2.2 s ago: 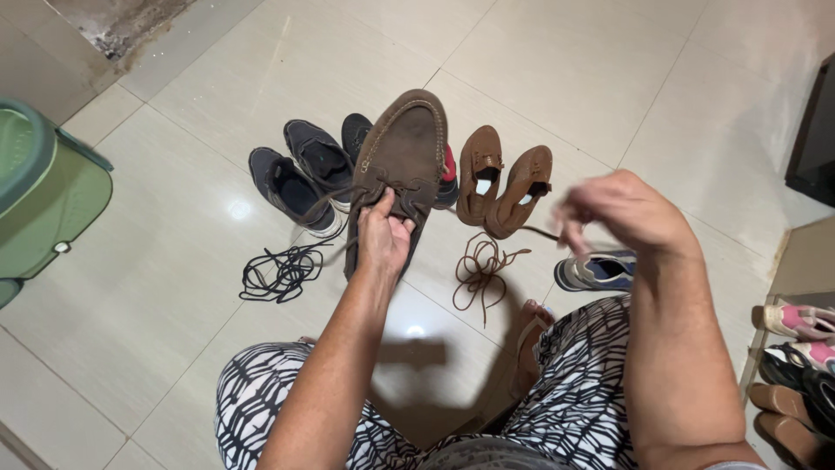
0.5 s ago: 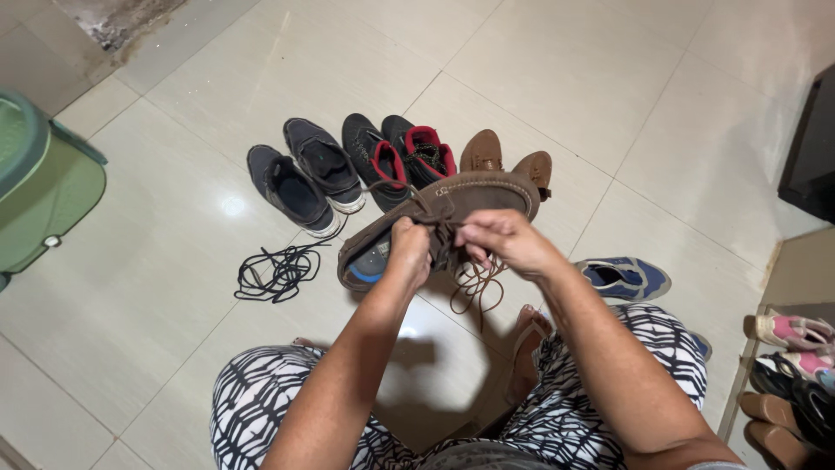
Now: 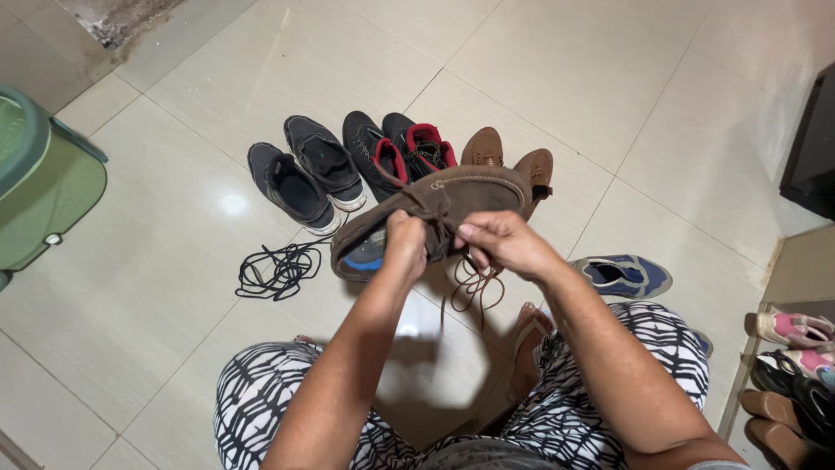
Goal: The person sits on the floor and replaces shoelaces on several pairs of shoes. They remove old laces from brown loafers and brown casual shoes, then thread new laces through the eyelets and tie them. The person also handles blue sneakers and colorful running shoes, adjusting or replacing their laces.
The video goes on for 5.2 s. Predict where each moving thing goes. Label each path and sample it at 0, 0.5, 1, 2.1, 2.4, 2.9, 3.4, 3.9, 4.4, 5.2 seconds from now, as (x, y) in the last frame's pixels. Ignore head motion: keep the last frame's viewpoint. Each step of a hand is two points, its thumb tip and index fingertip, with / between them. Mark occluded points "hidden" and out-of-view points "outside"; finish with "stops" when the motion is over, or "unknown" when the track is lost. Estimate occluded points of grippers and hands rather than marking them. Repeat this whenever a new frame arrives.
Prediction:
dark brown boat shoe: (431, 215) (423, 215) (430, 224) (431, 224) (422, 220) (413, 224) (401, 235) (409, 240) (418, 238) (436, 250)
dark brown shoelace: (447, 232) (455, 235) (459, 244) (447, 240) (449, 236) (454, 228) (489, 234) (497, 230) (498, 185) (432, 238)
left hand: (427, 214)/(434, 208) (428, 218)/(433, 203) (436, 225)/(443, 218) (439, 221)/(438, 211) (423, 230)/(433, 210) (409, 227)/(414, 216) (403, 233)/(407, 224) (409, 240)/(412, 227) (418, 229)/(420, 223) (419, 238)/(418, 231)
right hand: (462, 230)/(460, 248) (485, 228)/(482, 218) (454, 252)/(466, 243) (450, 236)/(461, 235) (464, 211)/(464, 224) (483, 231)/(479, 234) (519, 219)/(513, 224) (537, 212)/(533, 222) (540, 181)/(527, 159) (482, 218)/(481, 215)

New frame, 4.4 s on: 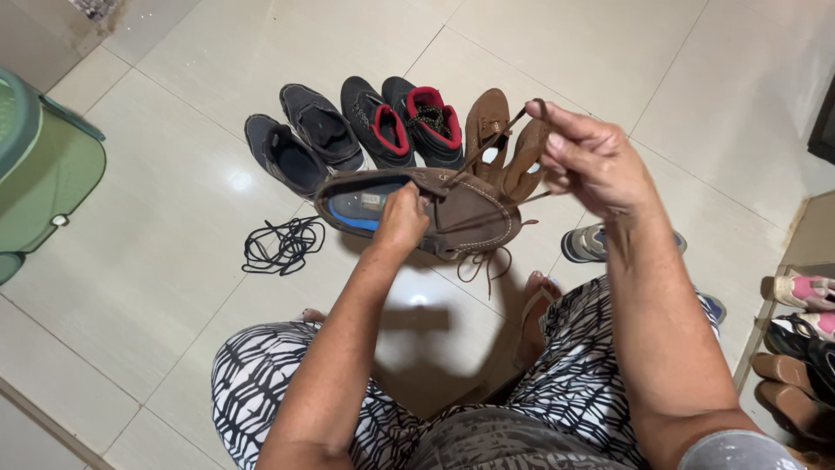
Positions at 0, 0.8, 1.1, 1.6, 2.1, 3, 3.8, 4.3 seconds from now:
dark brown boat shoe: (420, 209) (440, 221) (439, 206) (442, 176) (435, 188) (446, 193) (409, 175) (455, 217)
dark brown shoelace: (502, 150) (435, 208) (447, 226) (436, 202) (433, 208) (442, 210) (517, 147) (520, 210)
left hand: (420, 200)/(423, 193) (422, 209)/(420, 202) (444, 201)/(444, 197) (413, 182)/(413, 175) (418, 197)/(421, 184) (442, 194)/(443, 190) (385, 157)/(394, 157) (410, 167)/(420, 160)
right hand: (549, 144)/(535, 120) (487, 186)/(486, 183) (452, 238)/(467, 223) (446, 192)/(461, 211) (443, 213)/(448, 223) (437, 215)/(456, 210) (589, 145)/(583, 143) (537, 159)/(544, 173)

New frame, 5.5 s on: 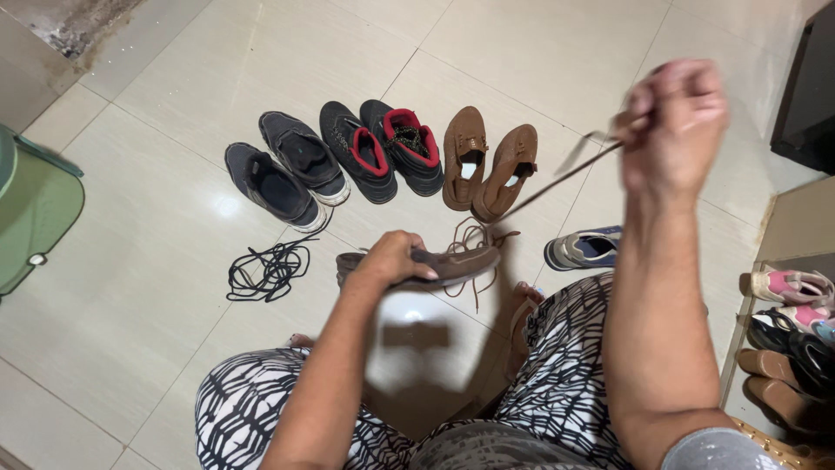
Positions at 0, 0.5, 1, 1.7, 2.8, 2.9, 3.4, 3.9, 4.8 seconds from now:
dark brown boat shoe: (420, 268) (424, 241) (421, 252) (402, 235) (366, 290) stops
dark brown shoelace: (574, 170) (465, 242) (560, 148) (433, 255) (427, 263) (429, 255) (442, 232) (420, 243) (422, 261)
left hand: (435, 279)/(422, 259) (440, 229)/(437, 220) (419, 243)/(415, 237) (397, 213)/(387, 215) (381, 179)/(373, 174) (388, 178)/(382, 173) (397, 187)/(393, 182) (415, 190)/(412, 185) (656, 248)/(659, 236)
right hand: (677, 61)/(667, 89) (459, 231)/(448, 228) (599, 105)/(598, 105) (397, 275)/(428, 255) (428, 260)/(433, 261) (430, 247)/(435, 254) (443, 222)/(442, 228) (426, 236)/(423, 236) (738, 256)/(722, 243)

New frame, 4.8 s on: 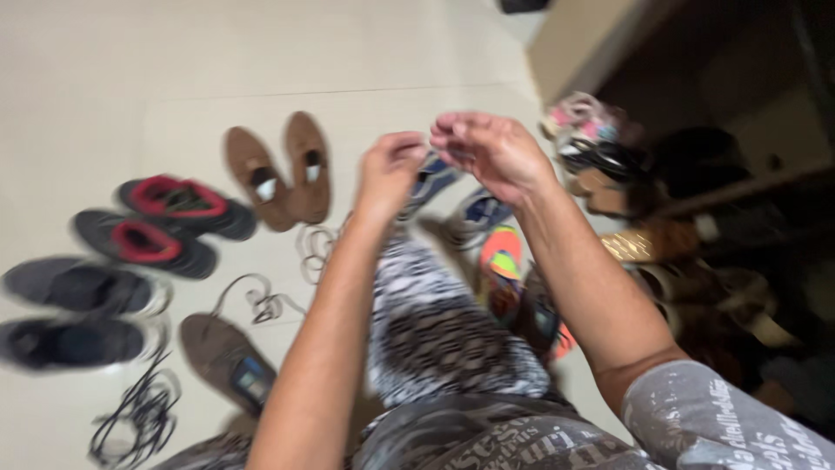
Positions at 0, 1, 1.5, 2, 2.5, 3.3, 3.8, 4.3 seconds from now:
dark brown boat shoe: (538, 307) (549, 261) (323, 116) (110, 298) (155, 304) (128, 263) (139, 265) (90, 307)
dark brown shoelace: hidden hidden (311, 57) (89, 273) (140, 276) (109, 300) (119, 299) (142, 194)
left hand: (418, 153)/(416, 139) (516, 195)/(512, 178) (292, 117)/(276, 126) (144, 278)/(105, 265) (146, 303)/(84, 306) (101, 274)/(125, 265) (124, 263)/(146, 258) (79, 292)/(104, 285)
right hand: (460, 124)/(445, 120) (542, 264)/(545, 262) (379, 225)/(392, 211) (133, 294)/(94, 244) (143, 262)/(168, 255) (102, 281)/(89, 276) (118, 275)/(119, 282) (193, 79)/(195, 92)

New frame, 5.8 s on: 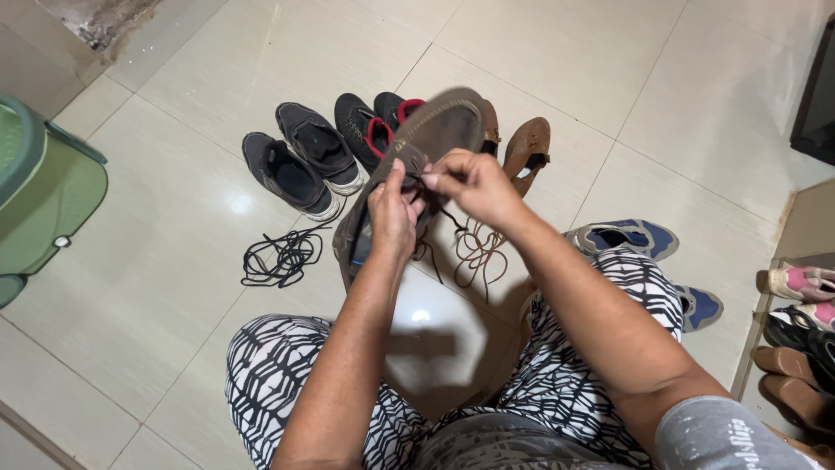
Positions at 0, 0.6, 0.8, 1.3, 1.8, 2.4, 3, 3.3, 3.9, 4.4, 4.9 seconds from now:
dark brown boat shoe: (407, 176) (367, 184) (364, 179) (424, 173) (419, 180) (414, 187) (408, 194) (397, 196) (419, 209) (416, 205) (415, 200)
dark brown shoelace: (431, 191) (425, 181) (389, 182) (434, 186) (438, 193) (430, 206) (420, 201) (421, 196) (423, 206) (425, 214) (428, 216)
left hand: (396, 161)/(420, 160) (359, 166)/(373, 177) (347, 168)/(367, 159) (409, 156)/(429, 161) (411, 166)/(432, 181) (405, 172)/(424, 179) (394, 171)/(411, 192) (397, 179)/(411, 198) (406, 186)/(421, 201) (400, 183)/(413, 194) (410, 183)/(424, 192)
right hand: (429, 178)/(431, 179) (518, 183)/(536, 203) (543, 184)/(546, 198) (434, 186)/(440, 177) (446, 159)/(448, 171) (440, 183)/(430, 148) (421, 221)/(425, 205) (432, 175)/(435, 186) (446, 192)/(450, 187) (438, 223)/(450, 218) (444, 213)/(446, 203)

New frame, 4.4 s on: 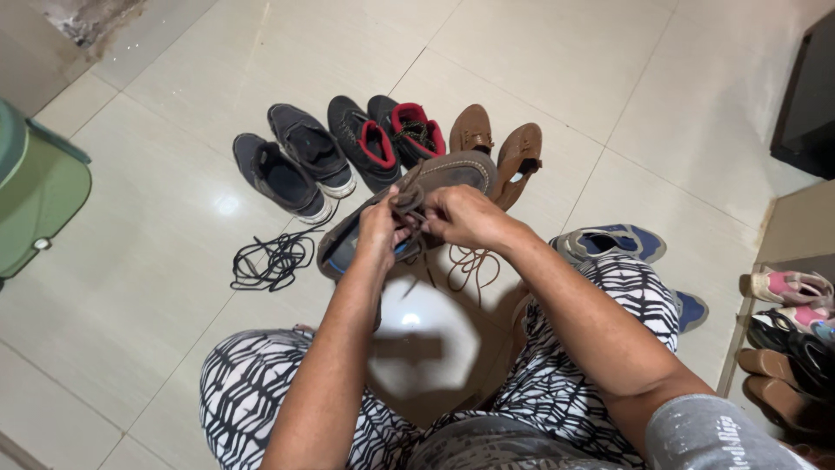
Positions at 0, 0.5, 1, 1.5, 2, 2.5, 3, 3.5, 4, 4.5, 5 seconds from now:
dark brown boat shoe: (408, 209) (407, 205) (376, 190) (400, 202) (363, 190) (402, 200) (384, 192) (329, 179) (401, 196) stops
dark brown shoelace: (417, 218) (420, 220) (435, 184) (419, 211) (435, 186) (420, 207) (429, 200) (441, 159) (417, 208) (427, 210) (430, 215)
left hand: (393, 187)/(405, 198) (403, 187)/(417, 196) (369, 184)/(382, 186) (392, 192)/(402, 194) (363, 182)/(373, 181) (395, 192)/(409, 193) (377, 183)/(390, 186) (308, 171)/(326, 176) (390, 185)/(403, 192) (385, 181)/(402, 192) (375, 176)/(399, 182)
right hand: (430, 227)/(442, 223) (436, 217)/(439, 208) (483, 181)/(486, 176) (427, 209)/(431, 203) (483, 184)/(483, 178) (428, 217)/(427, 202) (446, 193)/(447, 194) (468, 178)/(467, 151) (414, 204)/(423, 182) (433, 180)/(433, 188) (429, 189)/(428, 204)

